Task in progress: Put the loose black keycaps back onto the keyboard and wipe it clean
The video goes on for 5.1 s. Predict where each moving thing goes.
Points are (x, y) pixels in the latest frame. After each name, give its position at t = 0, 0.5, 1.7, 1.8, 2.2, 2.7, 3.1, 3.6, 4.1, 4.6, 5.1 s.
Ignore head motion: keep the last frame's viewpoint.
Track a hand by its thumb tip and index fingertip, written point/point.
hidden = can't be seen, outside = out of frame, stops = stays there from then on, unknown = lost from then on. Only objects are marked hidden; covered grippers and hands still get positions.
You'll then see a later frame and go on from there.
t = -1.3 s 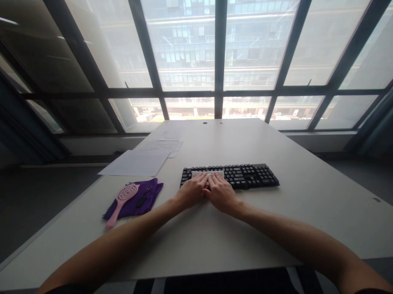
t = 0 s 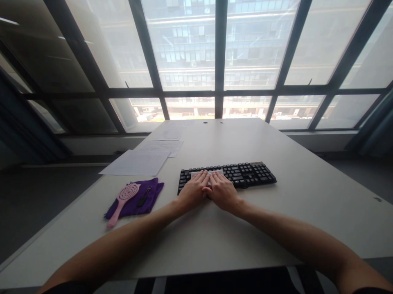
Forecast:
left hand: (207, 188)/(211, 176) (207, 187)/(211, 176) (207, 188)/(210, 176) (207, 188)/(210, 176) (209, 188)/(214, 181) (209, 188)/(214, 179) (207, 185)/(212, 175) (211, 184)/(213, 178) (209, 185)/(211, 174) (209, 183)/(210, 178) (208, 179)/(205, 171)
right hand: (202, 187)/(209, 175) (202, 187)/(208, 175) (202, 187)/(209, 175) (202, 188)/(209, 175) (201, 190)/(209, 180) (201, 187)/(209, 178) (203, 186)/(209, 175) (204, 184)/(210, 173) (204, 184)/(208, 174) (204, 184)/(209, 177) (206, 180)/(210, 170)

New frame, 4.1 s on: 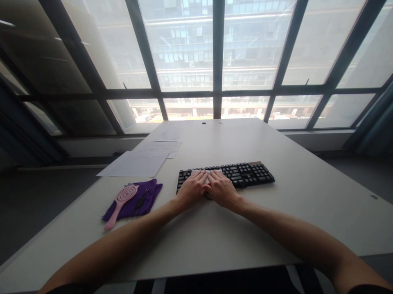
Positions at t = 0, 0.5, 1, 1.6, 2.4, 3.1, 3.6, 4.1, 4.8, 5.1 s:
left hand: (208, 185)/(210, 175) (208, 183)/(208, 179) (207, 179)/(204, 171) (206, 183)/(207, 172) (211, 192)/(210, 173) (212, 193)/(212, 174) (209, 189)/(213, 177) (211, 189)/(215, 189) (207, 192)/(212, 186) (208, 189)/(212, 187)
right hand: (202, 185)/(206, 175) (203, 184)/(207, 177) (205, 180)/(209, 170) (202, 183)/(205, 170) (202, 182)/(205, 171) (201, 182)/(207, 171) (202, 185)/(209, 174) (200, 189)/(209, 180) (197, 191)/(206, 181) (199, 187)/(207, 183)

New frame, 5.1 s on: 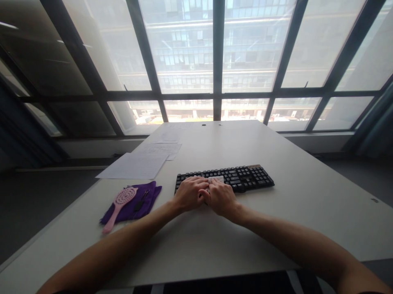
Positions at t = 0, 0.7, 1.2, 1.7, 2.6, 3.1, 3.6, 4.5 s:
left hand: (208, 192)/(211, 189) (208, 189)/(214, 183) (206, 188)/(213, 185) (210, 188)/(216, 180) (207, 189)/(212, 178) (207, 189)/(214, 182) (209, 187)/(213, 181) (205, 188)/(210, 177)
right hand: (199, 190)/(207, 185) (205, 187)/(209, 179) (213, 189)/(209, 180) (216, 184)/(214, 178) (211, 187)/(210, 177) (214, 187)/(210, 181) (212, 187)/(210, 179) (204, 187)/(208, 177)

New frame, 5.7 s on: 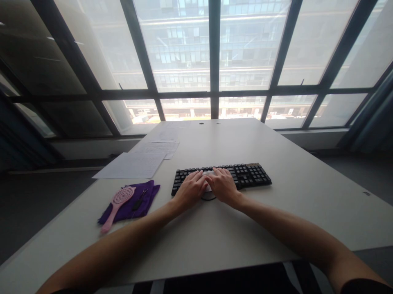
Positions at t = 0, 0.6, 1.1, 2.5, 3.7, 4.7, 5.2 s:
left hand: (206, 183)/(207, 177) (205, 179)/(205, 169) (206, 183)/(208, 171) (208, 186)/(209, 173) (207, 192)/(209, 178) (201, 187)/(208, 178) (205, 186)/(212, 177)
right hand: (206, 178)/(208, 177) (204, 178)/(208, 167) (202, 180)/(206, 170) (203, 181)/(208, 170) (210, 187)/(208, 176) (211, 184)/(207, 177) (213, 182)/(209, 175)

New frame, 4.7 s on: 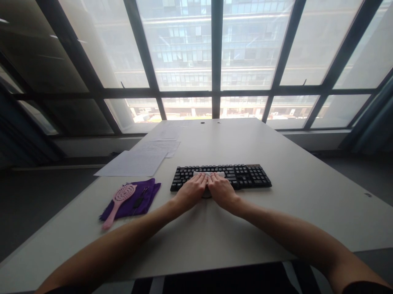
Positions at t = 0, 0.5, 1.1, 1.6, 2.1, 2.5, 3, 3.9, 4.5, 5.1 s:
white cleaning wipe: (209, 175) (211, 173) (210, 173) (210, 173) (210, 173) (211, 175) (213, 178) (218, 174) (219, 175) (213, 173)
left hand: (201, 186)/(209, 178) (206, 185)/(212, 176) (203, 186)/(212, 176) (204, 186)/(212, 176) (204, 186)/(212, 176) (205, 185)/(212, 178) (209, 188)/(216, 182) (210, 186)/(213, 176) (207, 186)/(215, 178) (211, 186)/(211, 173)
right hand: (211, 184)/(208, 176) (214, 182)/(210, 174) (213, 184)/(209, 173) (213, 184)/(209, 174) (213, 184)/(209, 174) (213, 185)/(210, 175) (214, 187)/(213, 180) (216, 183)/(216, 173) (216, 184)/(215, 176) (219, 176)/(213, 167)

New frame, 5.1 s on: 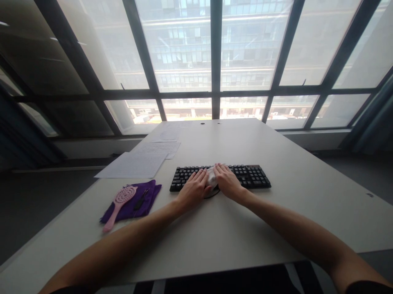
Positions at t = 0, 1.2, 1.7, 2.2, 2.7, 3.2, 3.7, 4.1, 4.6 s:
white cleaning wipe: (214, 174) (215, 170) (217, 170) (219, 171) (221, 173) (221, 174) (229, 174) stops
left hand: (211, 186)/(211, 174) (212, 188)/(212, 175) (211, 187)/(212, 175) (210, 188)/(212, 175) (212, 188)/(212, 171) (212, 188)/(214, 172) (215, 192)/(221, 181) (216, 195)/(223, 181) (216, 195)/(224, 182)
right hand: (220, 176)/(213, 168) (221, 171)/(217, 167) (221, 171)/(218, 170) (219, 176)/(215, 173) (214, 185)/(208, 174) (214, 185)/(208, 176) (229, 187)/(218, 177) stops

